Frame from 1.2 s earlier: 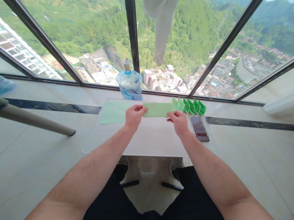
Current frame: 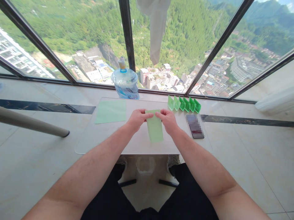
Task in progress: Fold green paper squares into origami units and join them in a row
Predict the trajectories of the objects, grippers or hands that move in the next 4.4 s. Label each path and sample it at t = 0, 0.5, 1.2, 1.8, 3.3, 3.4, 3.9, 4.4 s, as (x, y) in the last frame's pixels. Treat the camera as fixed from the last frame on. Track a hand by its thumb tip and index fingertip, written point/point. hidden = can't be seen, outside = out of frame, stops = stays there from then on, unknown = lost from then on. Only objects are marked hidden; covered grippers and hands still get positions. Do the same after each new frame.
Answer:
light green folded paper: (155, 126) (154, 125) (153, 125) (155, 126) (155, 117) (155, 117) (154, 115) (155, 120)
left hand: (156, 115)/(152, 115) (152, 110)/(148, 113) (152, 110)/(149, 113) (155, 117)/(152, 120) (153, 115)/(151, 118) (151, 114)/(149, 117) (145, 113)/(146, 115) (151, 116)/(151, 119)
right hand: (155, 113)/(158, 116) (158, 111)/(162, 117) (157, 112)/(161, 116) (162, 110)/(163, 113) (158, 114)/(157, 118) (160, 113)/(159, 117) (163, 112)/(164, 108) (158, 115)/(159, 119)

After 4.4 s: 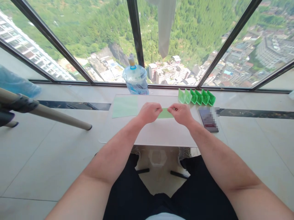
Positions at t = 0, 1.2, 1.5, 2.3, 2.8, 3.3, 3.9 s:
light green folded paper: (165, 113) (165, 118) stops
left hand: (161, 109)/(161, 112) (158, 120)/(163, 115) (159, 120)/(163, 116) (159, 119)/(164, 116) (159, 119)/(164, 116) (159, 119)/(164, 116) (162, 121)/(164, 116)
right hand: (168, 108)/(169, 112) (169, 113)/(167, 113) (169, 117)/(164, 116) (169, 121)/(164, 117) (168, 121)/(165, 119) stops

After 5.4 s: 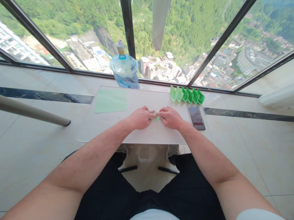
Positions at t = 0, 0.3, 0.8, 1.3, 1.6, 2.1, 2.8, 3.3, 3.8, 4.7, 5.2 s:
left hand: (150, 119)/(157, 118) (150, 119)/(157, 117) (150, 119)/(156, 117) (150, 118)/(157, 117) (150, 119)/(156, 117) (150, 119)/(157, 118) (151, 120)/(157, 116) (157, 121)/(157, 114) stops
right hand: (162, 117)/(156, 116) (161, 119)/(156, 117) (161, 119)/(156, 117) (161, 117)/(158, 118) (163, 117)/(160, 119) (164, 117)/(160, 119) (167, 119)/(166, 114) (159, 113)/(159, 108) (160, 114)/(157, 110) (164, 112)/(160, 107) (164, 112)/(163, 109)

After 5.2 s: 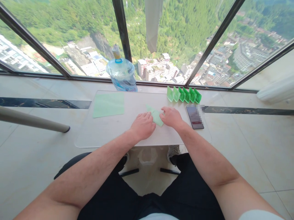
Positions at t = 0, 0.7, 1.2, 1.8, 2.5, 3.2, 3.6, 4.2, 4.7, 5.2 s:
light green folded paper: (156, 116) (155, 113) (154, 113) (153, 112) stops
left hand: (155, 124)/(152, 118) (150, 119)/(151, 117) (149, 121)/(155, 119) stops
right hand: (162, 114)/(161, 110) (168, 118)/(160, 116) (165, 114)/(161, 115) (160, 109)/(159, 111) (158, 108)/(159, 109) stops

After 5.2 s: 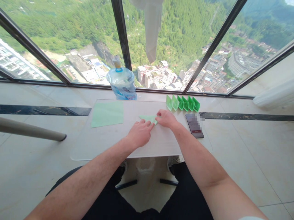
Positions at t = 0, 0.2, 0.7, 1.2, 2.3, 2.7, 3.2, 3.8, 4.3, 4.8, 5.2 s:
left hand: (148, 131)/(153, 125) (148, 131)/(153, 124) (148, 131)/(153, 125) (147, 131)/(154, 125) (148, 124)/(147, 120) (150, 126)/(150, 128) (149, 126)/(146, 122) (146, 125)/(145, 119) stops
right hand: (156, 118)/(158, 116) (156, 120)/(159, 114) (163, 116)/(166, 116) (157, 122)/(160, 122) (154, 123)/(154, 119) (153, 125)/(154, 125) (157, 118)/(159, 120) (154, 123)/(154, 117) stops

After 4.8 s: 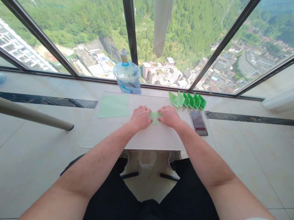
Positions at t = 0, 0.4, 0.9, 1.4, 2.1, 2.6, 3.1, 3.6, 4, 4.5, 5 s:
left hand: (152, 120)/(150, 114) (151, 120)/(151, 114) (149, 115)/(151, 115) (150, 116)/(154, 116) (154, 122)/(156, 116) (154, 122)/(155, 119) (154, 122)/(155, 118) (153, 122)/(153, 119) (153, 124)/(152, 116) (153, 125)/(147, 117) (152, 124)/(142, 118)
right hand: (159, 119)/(158, 113) (159, 118)/(158, 114) (159, 116)/(158, 114) (158, 117)/(157, 117) (158, 117)/(156, 116) (160, 118)/(160, 118) (163, 119)/(163, 120) (161, 121)/(161, 117) (158, 122)/(158, 116) (161, 121)/(165, 119) (163, 120)/(166, 118)

